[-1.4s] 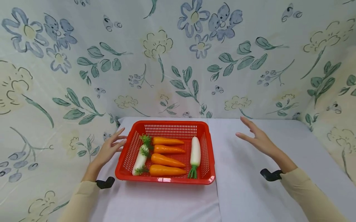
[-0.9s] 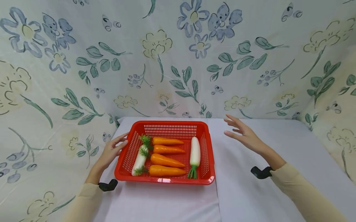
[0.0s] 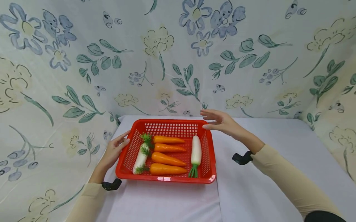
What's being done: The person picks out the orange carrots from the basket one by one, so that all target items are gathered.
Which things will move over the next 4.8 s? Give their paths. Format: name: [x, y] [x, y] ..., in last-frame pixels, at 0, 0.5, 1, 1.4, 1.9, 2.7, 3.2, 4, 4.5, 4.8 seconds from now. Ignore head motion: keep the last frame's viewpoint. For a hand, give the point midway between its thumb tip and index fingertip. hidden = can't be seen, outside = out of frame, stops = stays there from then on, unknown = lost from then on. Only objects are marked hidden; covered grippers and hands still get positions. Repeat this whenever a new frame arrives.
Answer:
orange carrot: [167, 140] [167, 140] [167, 140] [167, 140] [167, 140] [166, 141] [166, 141] [167, 135] [176, 125] [183, 123]
right hand: [205, 119] [190, 119] [176, 125] [169, 129] [166, 134] [167, 141] [166, 141] [169, 134] [178, 124] [187, 122]

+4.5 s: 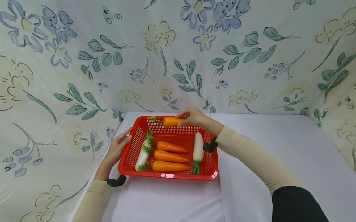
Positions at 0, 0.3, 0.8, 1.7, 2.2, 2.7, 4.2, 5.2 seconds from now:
orange carrot: [177, 122] [185, 120] [203, 118] [235, 122] [242, 128] [243, 133] [243, 140] [241, 142]
right hand: [180, 122] [189, 119] [207, 118] [238, 121] [245, 128] [246, 134] [244, 138] [224, 114]

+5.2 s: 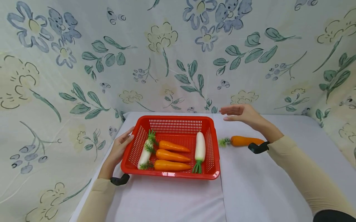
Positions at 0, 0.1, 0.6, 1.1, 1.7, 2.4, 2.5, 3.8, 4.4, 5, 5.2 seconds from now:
orange carrot: [172, 146] [172, 146] [172, 146] [172, 146] [172, 146] [172, 146] [172, 146] [171, 138] [182, 132] [208, 133] [216, 134]
right hand: [225, 114] [221, 113] [199, 113] [180, 122] [171, 131] [168, 142] [168, 143] [168, 138] [180, 131] [206, 132] [215, 133]

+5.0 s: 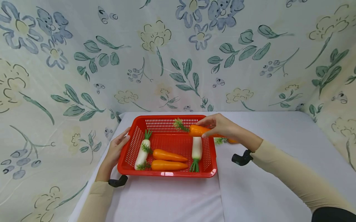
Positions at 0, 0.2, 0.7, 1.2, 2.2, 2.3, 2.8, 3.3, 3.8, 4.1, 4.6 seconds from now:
orange carrot: [204, 132] [212, 132] [230, 137] [242, 143] [245, 149] [245, 150] stops
right hand: [202, 131] [211, 131] [228, 136] [240, 143] [243, 149] [243, 149] [243, 150] [244, 151] [238, 138] [226, 125] [199, 122]

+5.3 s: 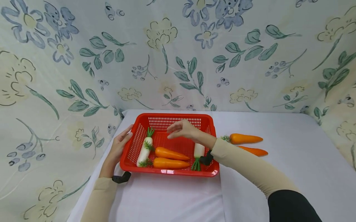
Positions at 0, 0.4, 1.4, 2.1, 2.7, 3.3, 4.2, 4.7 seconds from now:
orange carrot: [170, 154] [170, 154] [169, 155] [168, 150] [175, 139] [201, 138] [250, 155] [256, 164]
right hand: [170, 134] [164, 140] [167, 153] [165, 148] [172, 138] [197, 136] [246, 153] [251, 161]

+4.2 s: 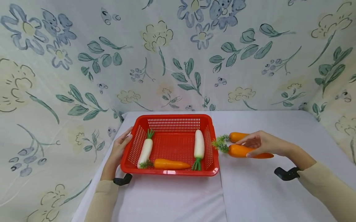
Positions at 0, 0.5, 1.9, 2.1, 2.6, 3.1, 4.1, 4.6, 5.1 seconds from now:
orange carrot: [247, 152] [254, 162] [250, 162] stops
right hand: [244, 151] [250, 159] [250, 156] [249, 149] [224, 132] [190, 131] [164, 151] [165, 157] [166, 162]

